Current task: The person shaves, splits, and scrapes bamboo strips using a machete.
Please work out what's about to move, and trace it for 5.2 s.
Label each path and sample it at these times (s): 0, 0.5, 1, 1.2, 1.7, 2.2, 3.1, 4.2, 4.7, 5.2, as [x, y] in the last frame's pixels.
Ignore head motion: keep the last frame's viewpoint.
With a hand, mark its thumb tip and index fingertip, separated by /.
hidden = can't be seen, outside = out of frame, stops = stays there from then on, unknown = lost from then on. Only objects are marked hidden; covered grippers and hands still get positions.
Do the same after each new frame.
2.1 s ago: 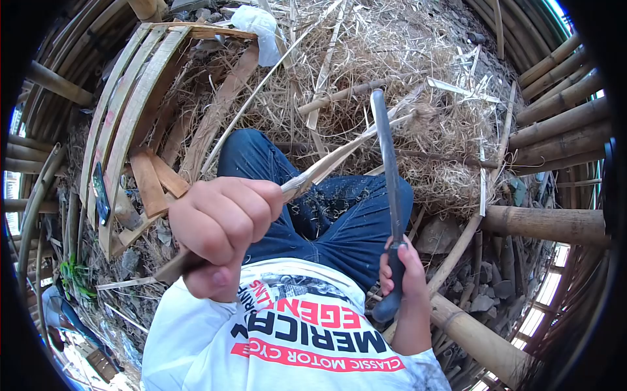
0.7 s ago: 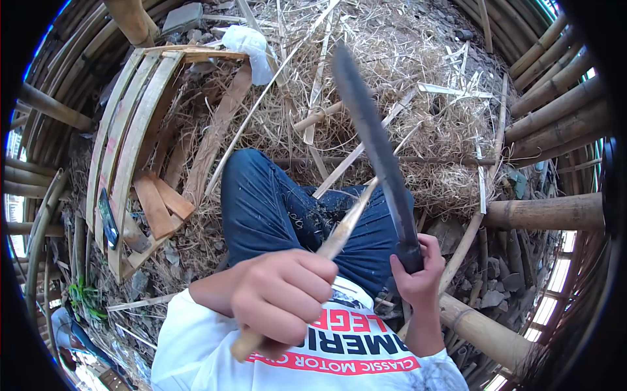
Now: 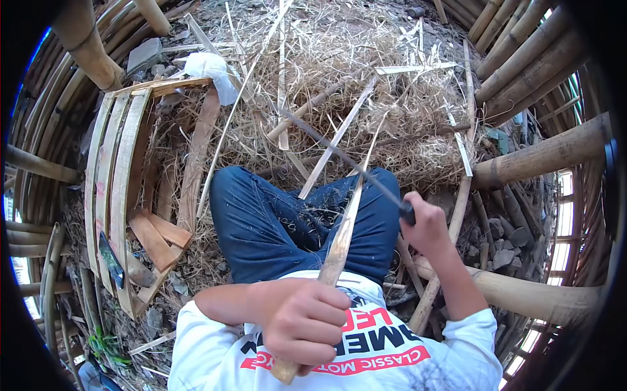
machete with black handle: [345, 158] [307, 179] [361, 136] [290, 188] [328, 149] [350, 132] [350, 133] [393, 143] [395, 143] [373, 150]
long whittled bamboo strip: [357, 195] [362, 195] [378, 201] [371, 199] [369, 181] [376, 165] [383, 182] [414, 208] [412, 218] [297, 173]
left hand: [327, 370]/[313, 336] [336, 373]/[323, 339] [357, 360]/[330, 346] [345, 347]/[320, 339] [317, 343]/[294, 337] [316, 355]/[286, 340] [360, 385]/[340, 375] outside/[336, 387] outside/[335, 379] [155, 264]/[181, 253]
right hand: [403, 217]/[406, 199] [387, 231]/[391, 217] [391, 202]/[398, 187] [370, 231]/[378, 219] [380, 188]/[388, 179] [382, 189]/[391, 179] [388, 186]/[394, 181] [411, 195]/[416, 189] [400, 196]/[406, 192] [383, 205]/[392, 196]

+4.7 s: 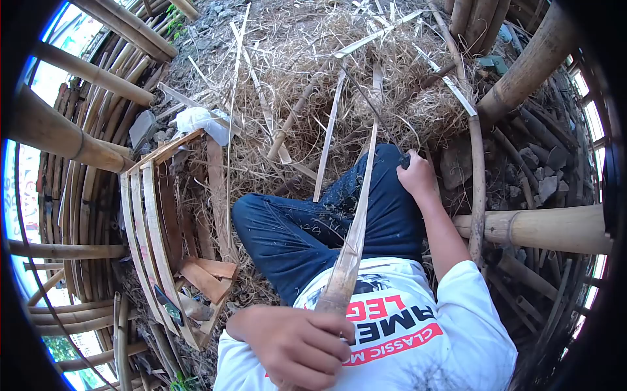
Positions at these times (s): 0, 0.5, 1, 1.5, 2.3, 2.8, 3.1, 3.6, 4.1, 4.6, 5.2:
machete with black handle: [377, 115] [360, 131] [339, 191] [341, 185] [343, 179] [340, 181] [326, 188] [288, 221] [284, 221] [281, 233] [298, 221]
long whittled bamboo strip: [364, 191] [280, 184] [273, 185] [270, 194] [264, 201] [266, 203] [278, 215] [292, 235] [296, 244] [297, 250] [299, 250]
left hand: [337, 389]/[313, 364] [188, 292]/[205, 278] [180, 299]/[186, 278] [180, 306]/[194, 288] [256, 221]/[247, 218] [258, 222]/[255, 220] [269, 231]/[268, 229] [283, 253]/[278, 260] [287, 264]/[290, 277] [293, 262]/[293, 271] [295, 265]/[294, 274]
right hand: [403, 165]/[409, 159] [391, 180]/[397, 168] [395, 207]/[395, 194] [394, 202]/[395, 192] [393, 202]/[394, 190] [392, 201]/[392, 190] [382, 211]/[382, 199] [338, 245]/[343, 233] [335, 241]/[341, 230] [337, 254]/[342, 242] [362, 236]/[365, 225]

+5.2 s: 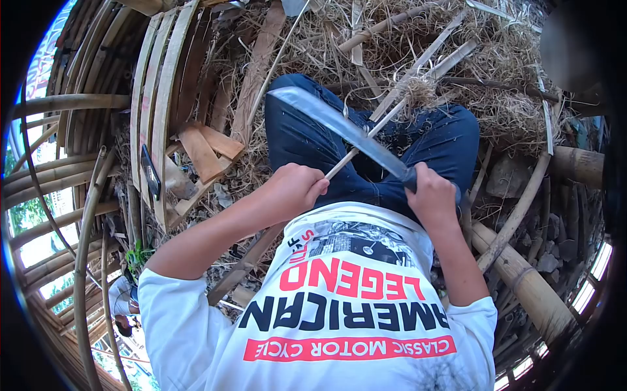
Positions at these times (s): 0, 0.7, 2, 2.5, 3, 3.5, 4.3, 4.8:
machete with black handle: [348, 131] [350, 130] [313, 152] [317, 143] [395, 109] [329, 137] [378, 113] [321, 145]
long whittled bamboo strip: [339, 166] [344, 169] [354, 162] [343, 174] [346, 177] [348, 177] [360, 178] [355, 183]
left hand: [327, 182]/[319, 190] [327, 194]/[317, 199] [333, 188]/[327, 204] [330, 185]/[325, 203] [323, 201]/[316, 218] [330, 193]/[324, 212] [334, 200]/[328, 220] [339, 197]/[334, 217]
right hand: [408, 187]/[419, 177] [412, 181]/[423, 171] [380, 201]/[388, 190] [386, 191]/[394, 182] [426, 171]/[438, 171] [392, 190]/[401, 179] [418, 174]/[429, 169] [387, 203]/[396, 190]

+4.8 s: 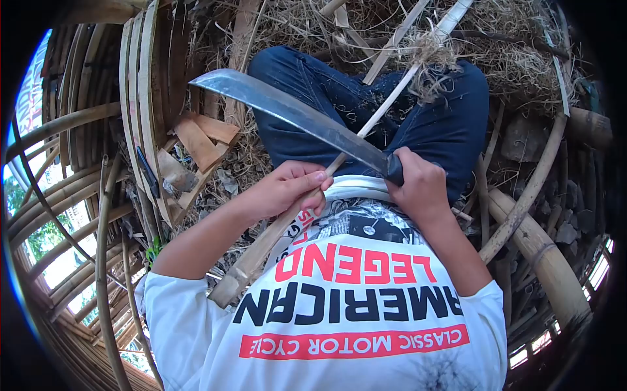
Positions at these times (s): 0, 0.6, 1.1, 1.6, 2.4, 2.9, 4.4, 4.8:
machete with black handle: [306, 117] [308, 108] [314, 102] [368, 74] [452, 86] [405, 55] [380, 74] [424, 49]
long whittled bamboo strip: [345, 155] [351, 156] [349, 152] [358, 149] [287, 81] [297, 104] [314, 101] [309, 106]
left hand: [327, 173]/[325, 196] [328, 171]/[327, 194] [322, 171]/[320, 192] [327, 187]/[332, 204] [254, 122]/[250, 125] [286, 132]/[266, 130] [308, 102]/[299, 122] [298, 117]/[286, 140]
right hand: [388, 175]/[397, 160] [393, 170]/[404, 158] [398, 158]/[405, 144] [417, 144]/[431, 140] [442, 141]/[453, 143] [430, 152]/[445, 146] [419, 161]/[433, 151] [439, 140]/[452, 137]

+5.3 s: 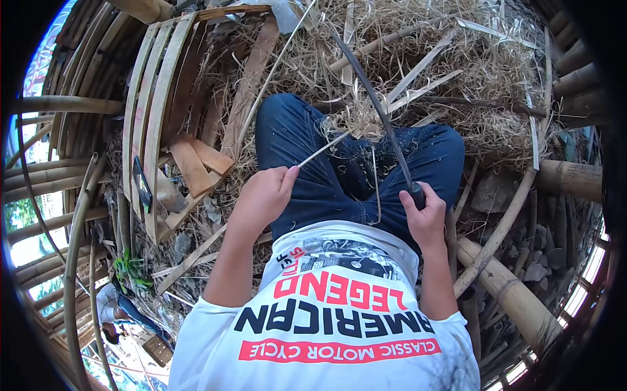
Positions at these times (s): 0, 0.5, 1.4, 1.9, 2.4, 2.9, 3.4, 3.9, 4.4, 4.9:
machete with black handle: [382, 115] [383, 120] [376, 117] [353, 119] [353, 129] [283, 182] [260, 198] [282, 185] [343, 148] [344, 149]
long whittled bamboo strip: [306, 161] [309, 165] [292, 156] [287, 161] [300, 203] [290, 205] [287, 195] [297, 191] [298, 189] [302, 189]
left hand: [294, 167]/[281, 185] [300, 170]/[287, 188] [222, 221]/[202, 186] [199, 235]/[195, 221] [240, 270]/[235, 264] [237, 263]/[233, 264] [228, 260]/[222, 261] [231, 261]/[225, 261] [230, 258]/[225, 258] [230, 260]/[224, 263]
right hand: [401, 191]/[411, 189] [399, 201]/[409, 196] [390, 207]/[397, 204] [372, 203]/[380, 200] [373, 207]/[381, 203] [337, 238]/[353, 219] [320, 246]/[340, 220] [340, 238]/[361, 216] [383, 204]/[403, 193] [384, 205]/[405, 192]

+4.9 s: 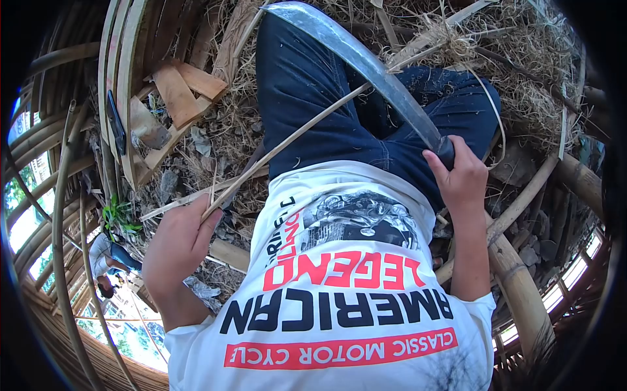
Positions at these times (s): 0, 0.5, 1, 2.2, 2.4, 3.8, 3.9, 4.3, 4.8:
machete with black handle: [377, 73] [363, 58] [358, 59] [424, 35] [423, 43] [506, 85] [510, 85] [485, 81] [427, 45]
long whittled bamboo strip: [319, 116] [317, 105] [317, 100] [339, 81] [338, 85] [370, 53] [370, 52] [317, 74] [310, 92]
left hand: [218, 213]/[210, 217] [205, 212]/[201, 212] [205, 208]/[199, 210] [202, 201]/[194, 206] [204, 190]/[192, 186] [357, 65]/[342, 65] [351, 62]/[335, 65] [282, 90]/[266, 104] [254, 120]/[235, 145]
right hand: [422, 153]/[445, 141] [407, 144]/[433, 132] [409, 139]/[433, 133] [438, 117]/[458, 117] [436, 129]/[453, 126] [476, 176]/[478, 179] [478, 173]/[479, 177] [468, 160]/[469, 167] [444, 133]/[448, 139]

